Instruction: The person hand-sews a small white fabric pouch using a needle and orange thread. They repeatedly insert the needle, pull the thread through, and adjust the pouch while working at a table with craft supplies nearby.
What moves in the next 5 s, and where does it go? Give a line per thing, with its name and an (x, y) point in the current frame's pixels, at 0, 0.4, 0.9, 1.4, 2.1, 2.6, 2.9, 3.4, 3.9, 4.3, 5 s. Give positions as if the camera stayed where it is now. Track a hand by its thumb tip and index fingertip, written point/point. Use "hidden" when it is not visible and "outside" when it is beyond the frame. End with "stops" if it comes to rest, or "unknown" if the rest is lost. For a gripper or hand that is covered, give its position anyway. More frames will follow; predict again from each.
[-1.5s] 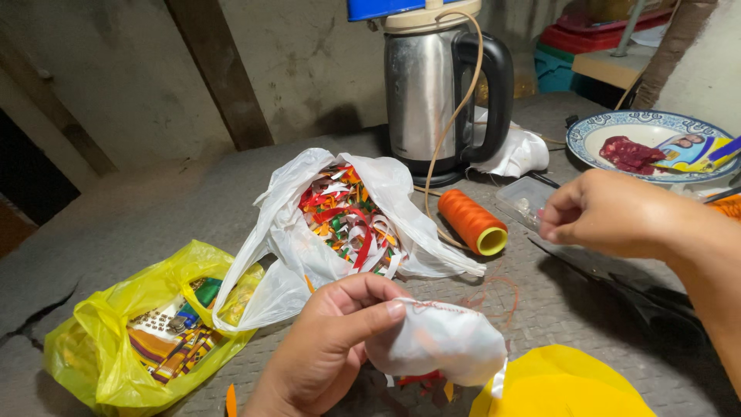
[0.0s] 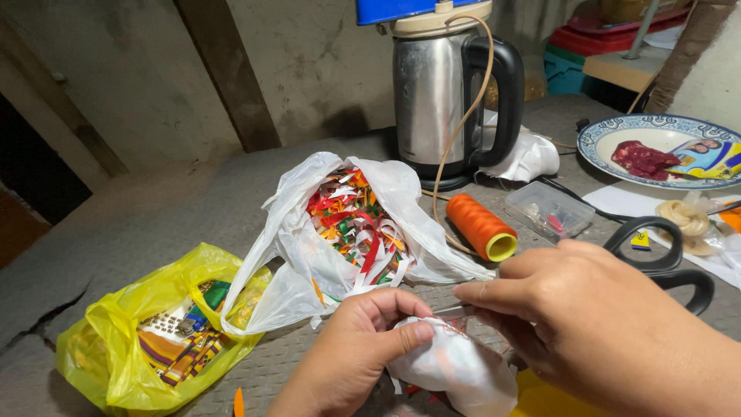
black-handled scissors: (644, 269) (645, 263) (649, 262) (648, 259) (642, 260) (618, 239) (609, 235) (617, 235) (601, 254) (571, 297) (571, 297)
right hand: (494, 333)/(472, 303) (497, 334)/(469, 307) (502, 338)/(471, 308) (501, 336)/(473, 307) (498, 337)/(471, 309) (511, 332)/(483, 319) (506, 341)/(501, 332) (499, 327)/(486, 311) (512, 312)/(488, 294) (475, 322)/(467, 316) (459, 336)/(462, 327)

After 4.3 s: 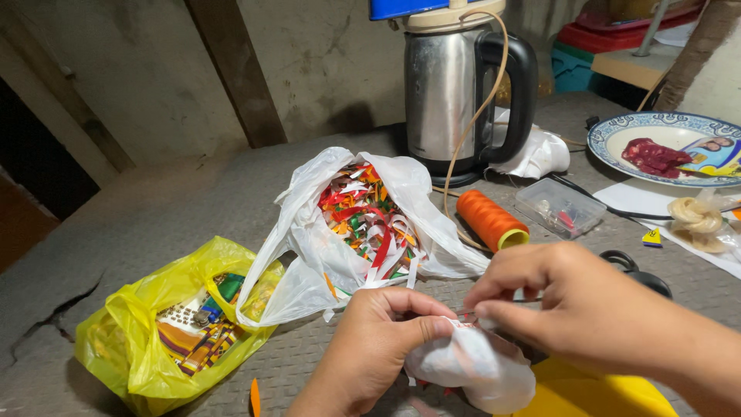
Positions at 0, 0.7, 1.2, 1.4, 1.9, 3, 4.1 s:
small white stuffed fabric pouch: (475, 364) (462, 362) (465, 363) (465, 364) (453, 355) (447, 394) (409, 360)
sewing needle with orange thread: (465, 314) (463, 318) (456, 314) (460, 313) (455, 309) (535, 286) (721, 116)
left hand: (447, 325)/(452, 322) (449, 323)/(452, 323) (448, 323)/(451, 321) (452, 322)/(453, 320) (446, 318)/(441, 314) (440, 353)/(439, 350) (394, 304)/(397, 303)
right hand: (492, 315)/(483, 308) (474, 328)/(478, 320) (468, 324)/(471, 320) (465, 324)/(474, 324) (462, 321)/(469, 315) (558, 264)/(570, 277) outside

